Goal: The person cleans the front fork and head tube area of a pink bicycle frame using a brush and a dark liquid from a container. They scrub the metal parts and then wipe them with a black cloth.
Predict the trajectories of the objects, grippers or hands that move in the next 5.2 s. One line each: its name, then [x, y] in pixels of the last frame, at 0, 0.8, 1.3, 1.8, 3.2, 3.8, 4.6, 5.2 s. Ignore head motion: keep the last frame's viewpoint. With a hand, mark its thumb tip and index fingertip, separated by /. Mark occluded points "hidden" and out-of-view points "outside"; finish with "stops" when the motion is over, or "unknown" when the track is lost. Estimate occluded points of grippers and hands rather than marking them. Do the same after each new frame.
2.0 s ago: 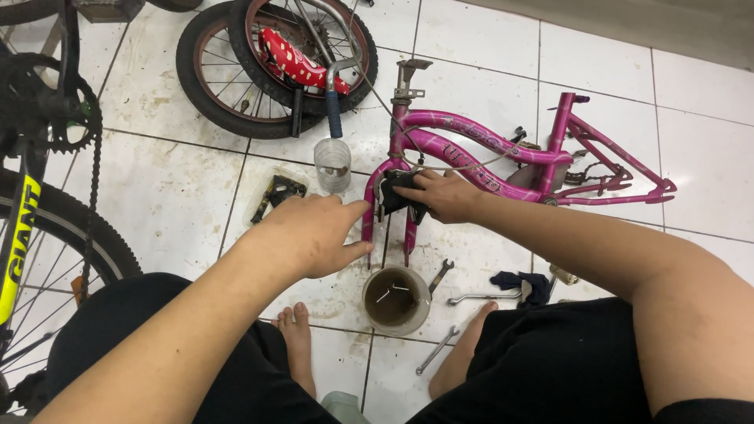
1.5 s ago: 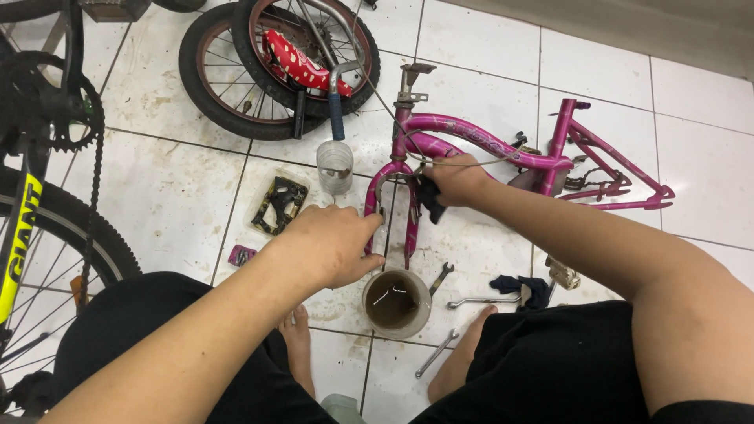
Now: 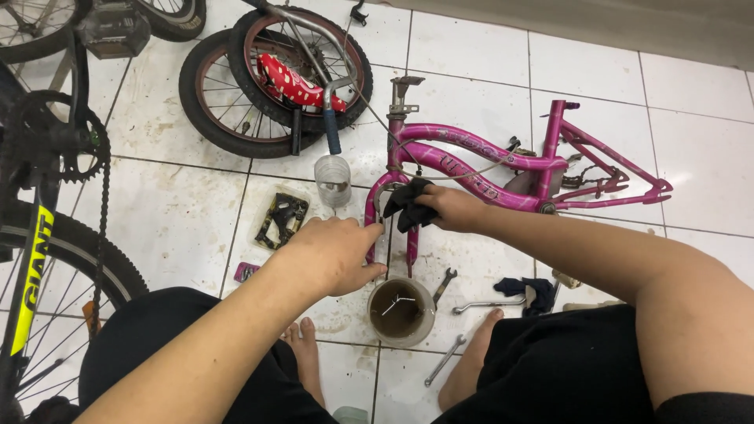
black cloth: [409, 205] [444, 227] stops
small paintbrush with wooden handle: hidden hidden hidden [365, 191] [352, 205] [364, 199] [413, 104] [435, 104]
left hand: [375, 266]/[373, 229] [392, 234]/[397, 197] [415, 167]/[417, 125] [341, 174]/[329, 136] [357, 154]/[345, 128] [353, 158]/[339, 131] [342, 170]/[325, 140] [382, 184]/[371, 155]
right hand: [436, 222]/[418, 203] [459, 278]/[453, 271] [449, 268]/[443, 267] [360, 208]/[362, 196] [354, 208]/[356, 207] [364, 202]/[366, 198] [437, 113]/[445, 102] [458, 103]/[454, 98]

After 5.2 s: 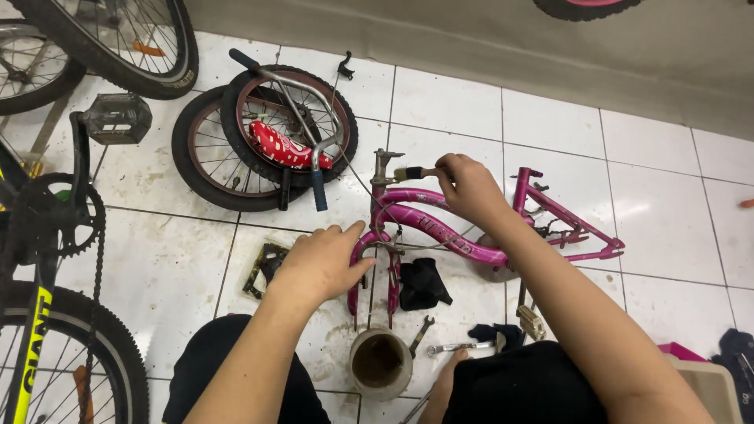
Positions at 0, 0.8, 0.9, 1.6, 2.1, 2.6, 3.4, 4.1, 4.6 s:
small paintbrush with wooden handle: [421, 173] [421, 153] [421, 154] [415, 182] [418, 182] [433, 161] [416, 183] [423, 171] [422, 174]
left hand: [369, 262]/[359, 227] [397, 265]/[388, 231] [396, 265]/[387, 231] [394, 265]/[385, 230] [392, 263]/[384, 230] [391, 264]/[378, 231] [389, 264]/[377, 231] stops
right hand: [441, 174]/[438, 168] [440, 165]/[436, 158] [439, 167]/[437, 160] [436, 187]/[432, 180] [438, 186]/[439, 177] [455, 169]/[454, 162] [434, 191]/[432, 184] [440, 185]/[439, 177] [442, 185]/[439, 178]

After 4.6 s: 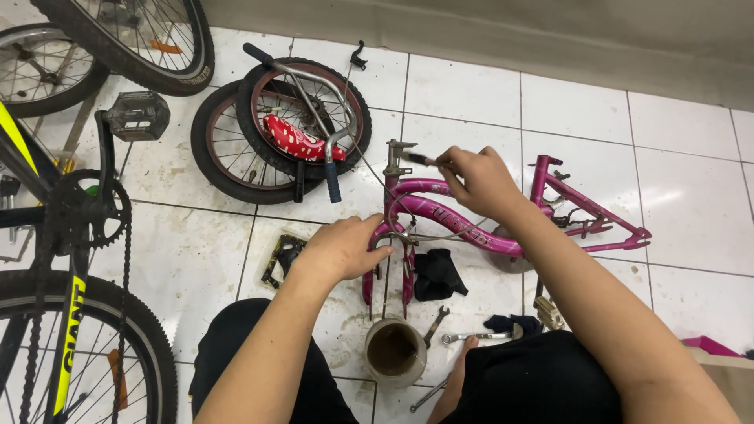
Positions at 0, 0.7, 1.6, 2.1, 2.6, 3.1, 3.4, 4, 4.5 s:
small paintbrush with wooden handle: [425, 160] [428, 155] [415, 172] [423, 166] [419, 169] [424, 166] [423, 146] [413, 163] [415, 173]
left hand: [387, 248]/[376, 219] [358, 251]/[346, 223] [364, 253]/[354, 225] [379, 258]/[369, 228] [378, 260]/[370, 229] [377, 257]/[368, 227] stops
right hand: [445, 170]/[442, 164] [445, 167]/[445, 161] [432, 172]/[433, 168] [441, 168]/[440, 161] [433, 171]/[434, 166] [439, 163]/[442, 157] [443, 151]/[440, 148] [427, 170]/[420, 162] [429, 176]/[424, 171]

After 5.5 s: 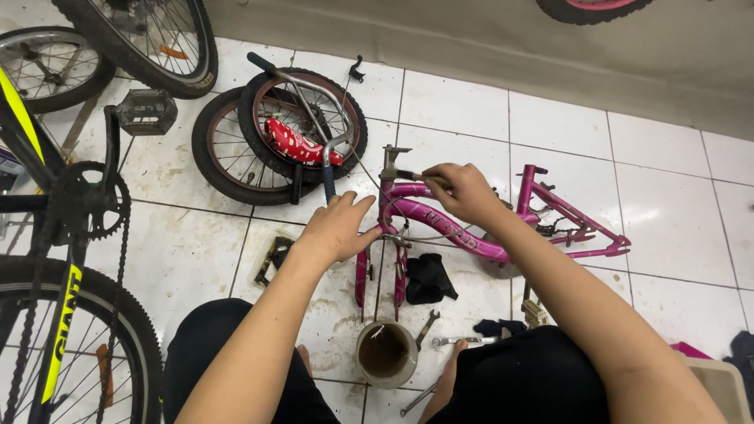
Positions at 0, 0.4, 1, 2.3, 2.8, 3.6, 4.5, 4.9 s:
small paintbrush with wooden handle: [413, 177] [412, 177] [432, 144] [427, 161] [361, 230] hidden hidden hidden
left hand: [378, 229]/[371, 198] [376, 231]/[370, 196] [379, 241]/[372, 212] [363, 214]/[355, 184] [353, 194]/[342, 172] [358, 230]/[352, 196] [372, 246]/[362, 218] [371, 245]/[361, 215]
right hand: [429, 183]/[425, 176] [424, 187]/[422, 179] [444, 150]/[442, 145] [443, 168]/[439, 160] [377, 237]/[376, 231] [441, 290]/[443, 290] [436, 278]/[438, 269] [429, 284]/[437, 265]

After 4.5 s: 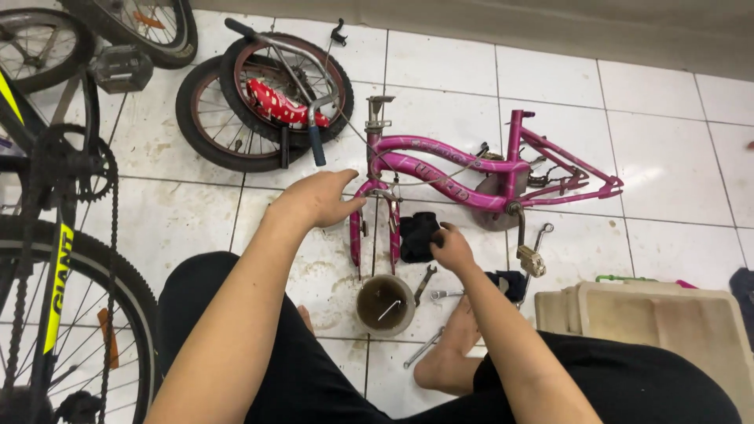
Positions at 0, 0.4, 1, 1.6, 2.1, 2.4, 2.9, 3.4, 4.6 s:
black cloth: [418, 236] [420, 239] [417, 124] [383, 102] [380, 107] [374, 110] [381, 103] [382, 105] [388, 103]
left hand: [362, 200]/[352, 177] [360, 198]/[350, 174] [365, 199]/[358, 162] [388, 200]/[376, 171] [394, 213]/[381, 185] [401, 218]/[390, 192] [399, 209]/[389, 181] [405, 208]/[399, 180] [385, 201]/[377, 172]
right hand: [432, 247]/[434, 239] [426, 255]/[433, 237] [440, 121]/[441, 105] [406, 119]/[409, 111] [401, 108]/[389, 85] [398, 104]/[387, 92] [403, 96]/[397, 87] [408, 100]/[397, 87] [411, 109]/[401, 89]

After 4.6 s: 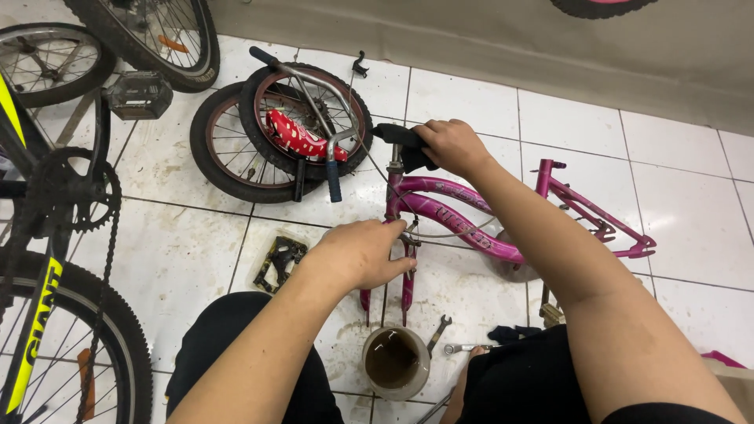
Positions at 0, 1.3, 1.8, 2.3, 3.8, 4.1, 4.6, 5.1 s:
black cloth: [406, 145] [461, 110] [392, 171] [422, 151] [392, 155] [434, 160] [419, 165] [417, 153]
right hand: [427, 149]/[419, 129] [479, 104]/[471, 103] [411, 167]/[390, 161] [431, 153]/[426, 135] [409, 173]/[392, 157] [437, 168]/[437, 152] [435, 176]/[433, 163] [431, 174]/[433, 161]

